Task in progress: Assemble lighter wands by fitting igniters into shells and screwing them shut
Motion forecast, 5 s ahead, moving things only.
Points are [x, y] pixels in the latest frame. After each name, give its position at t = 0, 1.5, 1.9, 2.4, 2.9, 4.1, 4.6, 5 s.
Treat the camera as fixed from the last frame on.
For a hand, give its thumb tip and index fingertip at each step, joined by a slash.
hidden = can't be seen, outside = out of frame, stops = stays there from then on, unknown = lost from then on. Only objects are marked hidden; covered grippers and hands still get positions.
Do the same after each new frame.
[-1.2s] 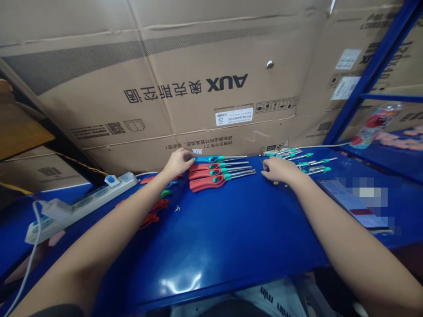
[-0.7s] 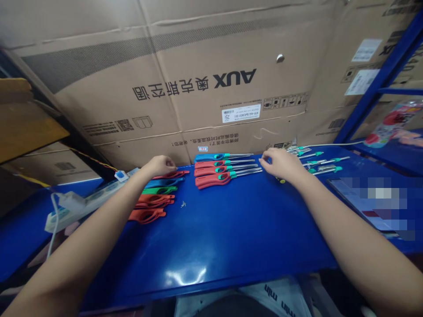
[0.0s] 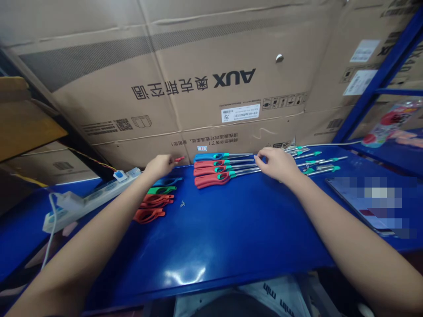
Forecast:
red lighter shell half (base): [172, 162] [222, 212] [220, 208] [223, 205] [231, 222] [224, 212] [227, 210] [227, 210]
red lighter shell half (cover): [172, 160] [222, 208] [219, 204] [220, 197] [221, 201] [220, 197] stops
left hand: [177, 163]/[174, 165] [215, 218]/[218, 207] [215, 215]/[217, 205] [214, 213]/[214, 190] [214, 210]/[216, 198] [216, 221]/[218, 209] stops
right hand: [257, 157]/[258, 163] [251, 205]/[249, 206] [245, 200]/[239, 205] [237, 189]/[238, 192] [242, 210]/[247, 210] [237, 202]/[234, 200] [284, 152]/[277, 143] [318, 163]/[312, 159]

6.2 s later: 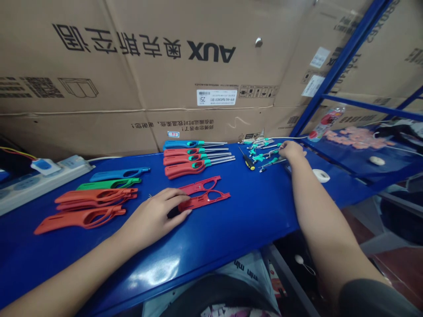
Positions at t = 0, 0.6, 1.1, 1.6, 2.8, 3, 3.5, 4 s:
red lighter shell half (base): [202, 200] [195, 203] [195, 202] [191, 202] [197, 200] stops
metal igniter wand with wires: [283, 154] [248, 139] [214, 180] [213, 197] [219, 194] [219, 195] stops
left hand: [189, 211]/[192, 201] [179, 208]/[182, 205] [188, 205]/[190, 196] [184, 200]/[188, 195] [189, 202]/[194, 198] stops
right hand: [279, 153]/[278, 150] [245, 144]/[239, 142] [212, 185]/[211, 181] [215, 200]/[211, 201] [221, 195]/[221, 196] [221, 196]/[221, 197] [223, 196]/[223, 197] [223, 199]/[224, 202]

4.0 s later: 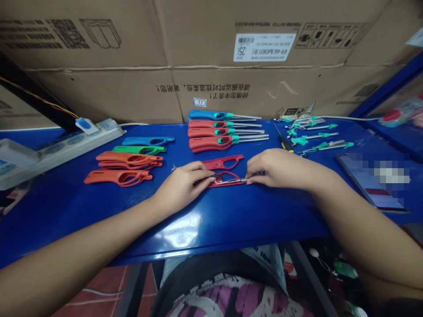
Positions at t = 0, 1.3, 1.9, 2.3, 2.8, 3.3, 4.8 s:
metal igniter wand with wires: [246, 180] [241, 181] [241, 181] [240, 181] [238, 183] [239, 181] [241, 181]
left hand: [214, 179]/[217, 177] [210, 180]/[214, 178] [211, 180]/[214, 178] [211, 181]/[215, 180] [212, 182]/[215, 179] [211, 190]/[215, 178] [214, 189]/[221, 186]
right hand: [249, 181]/[249, 184] [237, 184]/[237, 182] [237, 188]/[237, 186] [234, 185]/[238, 187] [233, 187]/[237, 186] [232, 184]/[235, 185] [235, 184]/[232, 185]

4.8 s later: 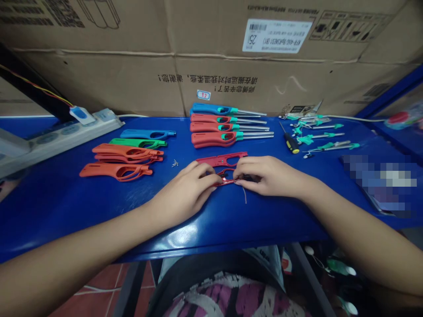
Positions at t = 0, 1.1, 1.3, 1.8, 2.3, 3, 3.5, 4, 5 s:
metal igniter wand with wires: [246, 180] [249, 179] [265, 176] stops
teal plastic trigger: hidden hidden hidden hidden hidden [322, 116] [271, 155] [265, 156] [250, 163]
right hand: [239, 182]/[236, 183] [241, 184]/[235, 185] [267, 141]/[260, 138] [311, 144]/[305, 139] [308, 144]/[306, 141] [321, 122]/[320, 123] [266, 146]/[272, 148] [270, 161]/[265, 155] [255, 167]/[257, 164]

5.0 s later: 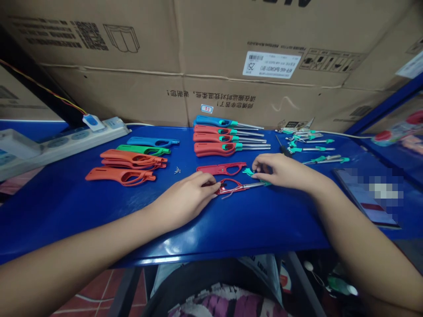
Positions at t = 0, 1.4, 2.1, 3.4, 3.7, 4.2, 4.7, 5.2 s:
red lighter shell half (base): [221, 188] [215, 190] [216, 190] [212, 191] [214, 190] [214, 190] [218, 191] [221, 191]
teal plastic trigger: [249, 173] [228, 187] [231, 184] [225, 185] [225, 185] [226, 185] [228, 186] [229, 187]
left hand: [216, 195]/[223, 189] [216, 195]/[222, 187] [217, 194]/[224, 187] [217, 195]/[221, 185] [216, 195]/[224, 183] [217, 195]/[226, 181] [217, 194]/[230, 183] [217, 196]/[229, 184]
right hand: [253, 176]/[255, 173] [235, 189]/[235, 191] [245, 183]/[237, 185] [240, 186]/[235, 189] [240, 185]/[233, 187] [235, 188]/[231, 189] stops

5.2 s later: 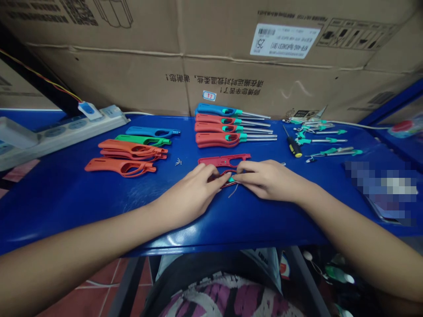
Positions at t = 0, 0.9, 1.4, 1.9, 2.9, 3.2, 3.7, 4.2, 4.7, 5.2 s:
left hand: [220, 188]/[232, 176] [214, 189]/[231, 177] [220, 187]/[226, 171] [218, 187]/[223, 181] [217, 185]/[223, 179] [217, 184]/[223, 179] [216, 183]/[223, 179] [216, 183]/[219, 182] [215, 183]/[215, 185] [218, 183]/[215, 185]
right hand: [241, 181]/[234, 182] [241, 183]/[241, 183] [251, 171]/[243, 168] [316, 113]/[311, 108] [315, 144]/[310, 137] [315, 130]/[308, 126] [306, 139]/[301, 138] [321, 131]/[315, 121] [327, 134]/[335, 124] [306, 126]/[310, 122]

